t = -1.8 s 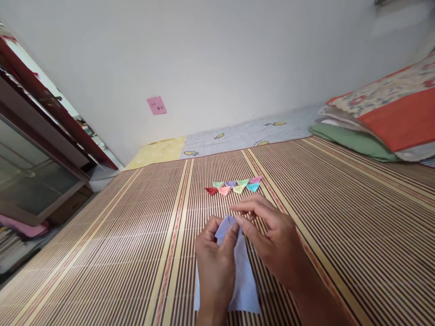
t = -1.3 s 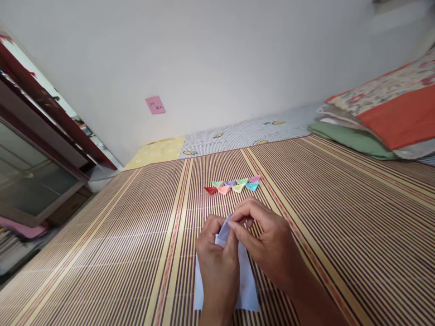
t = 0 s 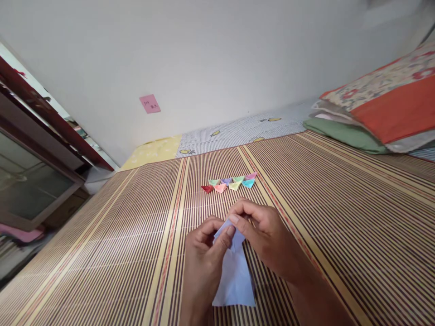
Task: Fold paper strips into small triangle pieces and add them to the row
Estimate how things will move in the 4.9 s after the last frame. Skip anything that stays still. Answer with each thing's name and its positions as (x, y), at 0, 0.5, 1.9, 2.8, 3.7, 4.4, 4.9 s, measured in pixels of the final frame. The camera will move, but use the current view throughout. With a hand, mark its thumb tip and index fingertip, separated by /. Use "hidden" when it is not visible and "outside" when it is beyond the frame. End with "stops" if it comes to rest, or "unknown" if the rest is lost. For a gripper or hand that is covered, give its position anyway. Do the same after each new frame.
small lavender folded paper: (225, 228) (220, 222) (226, 218) (223, 222) (218, 216) (227, 215) (233, 224)
left hand: (233, 224)/(234, 240) (218, 216)/(216, 224) (215, 214)/(220, 234) (214, 214)/(216, 234) (208, 213)/(210, 225) (219, 215)/(221, 225) (232, 219)/(229, 222)
right hand: (231, 214)/(233, 229) (222, 231)/(225, 238) (231, 209)/(236, 225) (225, 215)/(232, 228) (228, 209)/(236, 232) (223, 211)/(224, 216) (228, 208)/(231, 215)

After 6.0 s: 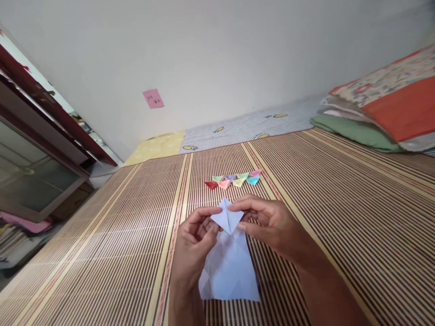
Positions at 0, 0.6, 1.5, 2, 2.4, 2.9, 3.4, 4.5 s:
small lavender folded paper: (227, 216) (227, 220) (227, 221) (224, 220) (227, 224) (229, 227) stops
left hand: (221, 222)/(220, 212) (218, 218)/(220, 219) (220, 214)/(221, 221) (218, 214)/(214, 213) (220, 217)/(218, 212) (221, 216)/(223, 218) (226, 216)/(226, 227) (226, 217)/(225, 228)
right hand: (238, 225)/(228, 212) (233, 214)/(230, 220) (227, 212)/(230, 224) (228, 211)/(230, 213) (226, 214)/(224, 215) (231, 212)/(226, 219) (230, 210)/(225, 220) (228, 223)/(243, 237)

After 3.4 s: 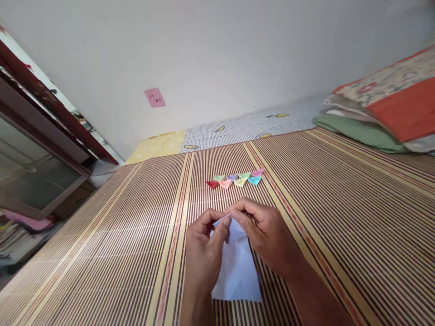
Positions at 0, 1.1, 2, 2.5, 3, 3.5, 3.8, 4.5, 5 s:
small lavender folded paper: (232, 227) (233, 226) (226, 211) (231, 208) (244, 217) (232, 206) (230, 214) (226, 209) (227, 207)
left hand: (229, 216)/(229, 227) (229, 217)/(228, 228) (215, 208)/(215, 219) (223, 211)/(223, 216) (238, 216)/(240, 225) (231, 213)/(227, 213) (224, 213)/(223, 214) (220, 216)/(226, 219) (220, 215)/(223, 207)
right hand: (233, 210)/(228, 219) (231, 222)/(246, 237) (222, 224)/(224, 232) (230, 213)/(230, 217) (238, 207)/(241, 213) (236, 209)/(238, 217) (236, 211)/(237, 218) (233, 212)/(230, 217) (235, 209)/(235, 214)

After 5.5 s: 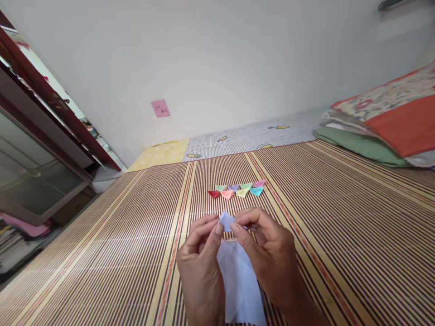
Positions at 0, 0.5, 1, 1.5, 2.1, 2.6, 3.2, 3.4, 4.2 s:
small lavender folded paper: (226, 222) (229, 226) (236, 230) (233, 236) (228, 233) (230, 236) (256, 304) hidden hidden
left hand: (223, 225)/(220, 224) (227, 227)/(219, 227) (244, 232)/(238, 232) (242, 232)/(240, 238) (224, 226)/(223, 230) (225, 227)/(224, 236) (253, 287)/(249, 305) unknown
right hand: (235, 224)/(237, 229) (237, 223)/(238, 225) (240, 218)/(239, 229) (240, 222)/(240, 235) (233, 231)/(238, 246) (237, 228)/(247, 247) (266, 292)/outside unknown

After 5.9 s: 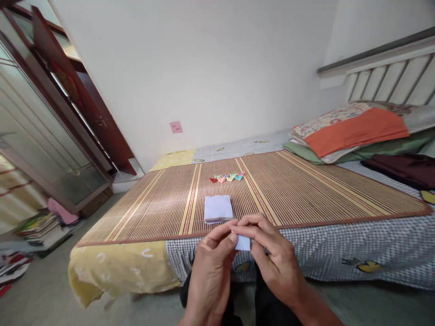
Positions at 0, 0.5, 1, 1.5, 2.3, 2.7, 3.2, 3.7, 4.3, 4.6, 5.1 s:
small lavender folded paper: (243, 242) (237, 238) (233, 239) (234, 240) (239, 248) (240, 242) (242, 230) (243, 226) (239, 232) (237, 231) (234, 232)
left hand: (240, 232)/(237, 221) (239, 233)/(231, 224) (236, 229)/(229, 242) (234, 228)/(228, 245) (237, 231)/(231, 250) (243, 222)/(237, 243) (247, 229)/(237, 241) (237, 229)/(238, 221) (236, 233)/(239, 236) (234, 229)/(235, 234) (231, 229)/(232, 231)
right hand: (252, 235)/(229, 231) (242, 233)/(242, 241) (234, 238)/(242, 257) (231, 242)/(242, 259) (238, 239)/(249, 262) (240, 231)/(248, 253) (244, 224)/(246, 247) (242, 229)/(249, 245) (245, 234)/(243, 235) (245, 231)/(245, 239) (241, 230)/(242, 240)

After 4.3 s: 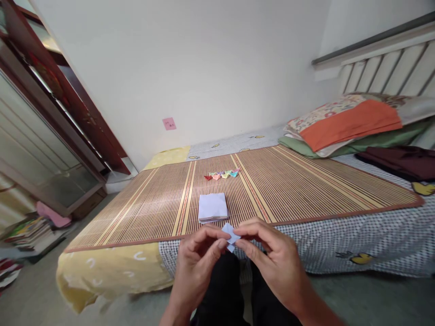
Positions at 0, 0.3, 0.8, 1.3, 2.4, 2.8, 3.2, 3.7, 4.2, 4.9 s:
small lavender folded paper: (230, 236) (228, 236) (225, 237) (223, 238) (229, 241) (231, 243) (234, 248) (240, 252) (237, 236) (239, 237)
left hand: (227, 238)/(230, 240) (225, 234)/(226, 239) (222, 234)/(223, 235) (221, 235)/(217, 231) (235, 239)/(234, 247) (234, 239)/(233, 249) (238, 244)/(232, 254) (244, 250)/(237, 256) (243, 241)/(238, 244) (239, 248)/(236, 240)
right hand: (237, 238)/(234, 239) (236, 235)/(236, 244) (232, 235)/(232, 246) (229, 234)/(234, 248) (233, 237)/(238, 253) (233, 242)/(240, 255) (241, 243)/(248, 260) (238, 244)/(246, 253) (245, 237)/(244, 248) (254, 238)/(244, 240)

